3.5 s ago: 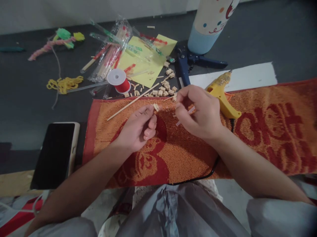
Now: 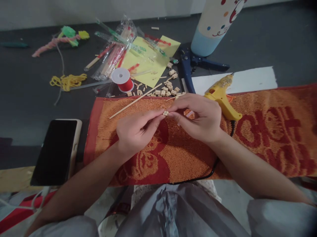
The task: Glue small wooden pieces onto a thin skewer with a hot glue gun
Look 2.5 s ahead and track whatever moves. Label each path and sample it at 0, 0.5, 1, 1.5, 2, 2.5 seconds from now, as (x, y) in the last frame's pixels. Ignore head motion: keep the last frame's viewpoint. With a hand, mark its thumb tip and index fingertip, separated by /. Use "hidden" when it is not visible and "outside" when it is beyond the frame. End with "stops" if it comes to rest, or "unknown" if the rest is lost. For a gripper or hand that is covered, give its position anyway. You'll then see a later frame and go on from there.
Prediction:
small glued cluster of wooden pieces: (165, 113) (166, 116) (164, 109) (162, 108) (166, 106) (166, 113)
left hand: (161, 118)/(163, 113) (163, 118)/(166, 117) (164, 111)/(162, 114) (168, 110)/(160, 114) (163, 107)/(162, 112) (170, 111)/(164, 117)
right hand: (168, 113)/(168, 116) (176, 112)/(170, 120) (168, 110)/(165, 113) (165, 114)/(163, 109) (167, 110)/(165, 107) (166, 116)/(165, 113)

